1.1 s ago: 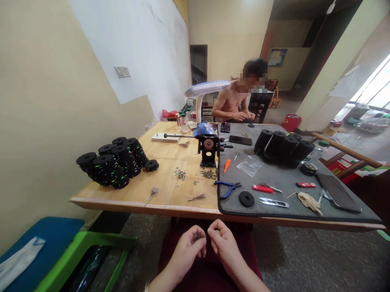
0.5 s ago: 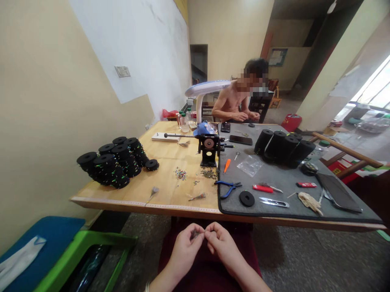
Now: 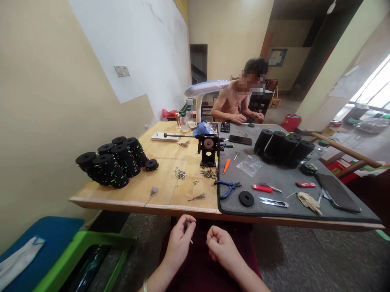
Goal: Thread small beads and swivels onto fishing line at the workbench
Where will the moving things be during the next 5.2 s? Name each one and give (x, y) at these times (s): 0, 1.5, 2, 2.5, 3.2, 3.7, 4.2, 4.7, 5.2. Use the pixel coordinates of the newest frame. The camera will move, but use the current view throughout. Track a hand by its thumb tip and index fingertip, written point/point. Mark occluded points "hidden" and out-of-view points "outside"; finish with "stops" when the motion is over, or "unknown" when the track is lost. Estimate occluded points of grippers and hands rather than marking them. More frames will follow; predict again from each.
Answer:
wire-loop bundle of line stoppers: (187, 230) (195, 237) (200, 240) (199, 241) (201, 241) (200, 238) (198, 235) stops
left hand: (197, 223)/(196, 225) (201, 230)/(202, 227) (205, 231)/(200, 234) (205, 233)/(201, 237) (207, 233)/(203, 238) (204, 229)/(202, 233) (203, 229)/(200, 235) (202, 231)/(200, 236) (201, 233)/(202, 237)
right hand: (208, 241)/(210, 242) (204, 230)/(209, 236) (205, 226)/(209, 234) (205, 227)/(209, 235) (204, 227)/(208, 234) (204, 228)/(208, 236) (202, 233)/(208, 241) (202, 236)/(207, 242) (203, 232)/(207, 239)

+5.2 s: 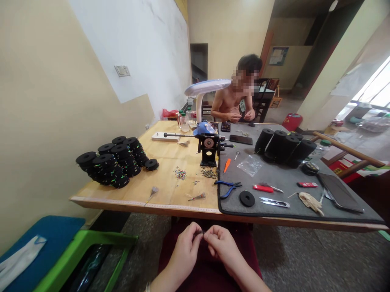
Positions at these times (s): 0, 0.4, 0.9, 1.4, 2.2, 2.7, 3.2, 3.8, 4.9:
wire-loop bundle of line stoppers: (199, 234) (200, 236) (200, 237) (197, 237) (192, 232) (186, 237) (187, 231) (190, 221) hidden
left hand: (201, 233)/(202, 237) (202, 235)/(203, 241) (211, 248)/(206, 238) (206, 235)/(205, 240) (203, 226)/(203, 231) (200, 231)/(199, 235) (202, 224)/(200, 230) (204, 222)/(201, 229) (187, 187)/(189, 183)
right hand: (204, 232)/(208, 239) (204, 229)/(207, 234) (209, 226)/(213, 234) (206, 228)/(210, 235) (208, 241)/(210, 242) (207, 234)/(211, 239) (207, 238)/(207, 243) (212, 224)/(211, 217) (217, 215)/(221, 220)

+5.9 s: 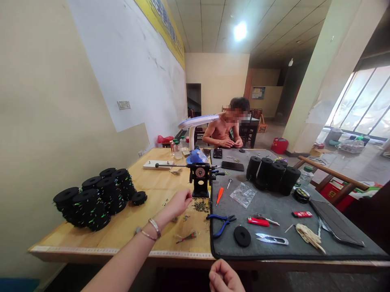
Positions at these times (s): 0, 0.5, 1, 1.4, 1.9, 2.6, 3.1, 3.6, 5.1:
small fishing swivel: (193, 197) (188, 280) (189, 287) stops
left hand: (193, 199)/(193, 200) (187, 280)/(185, 279) (187, 290)/(189, 287) (188, 289)/(190, 287) (188, 291)/(190, 289) outside/(190, 291) stops

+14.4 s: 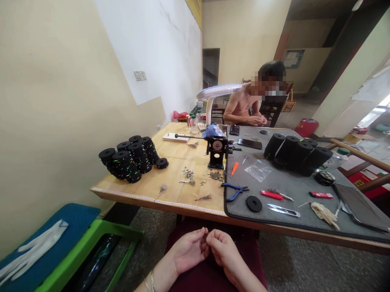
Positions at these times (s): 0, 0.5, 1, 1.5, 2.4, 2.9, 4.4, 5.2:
small fishing swivel: (206, 230) (206, 229) (206, 229) (205, 229) (205, 230) (207, 231) (206, 228) (197, 213)
left hand: (205, 229)/(206, 231) (206, 229)/(206, 231) (206, 229)/(206, 230) (206, 229)/(207, 230) (206, 230)/(207, 231) (207, 232)/(208, 231) (209, 228)/(205, 231) (202, 228)/(197, 226)
right hand: (207, 237)/(211, 243) (207, 237)/(210, 243) (206, 238)/(210, 242) (206, 238)/(210, 244) (205, 238)/(210, 244) (207, 231)/(212, 241) (215, 240)/(214, 246) (233, 232)/(233, 240)

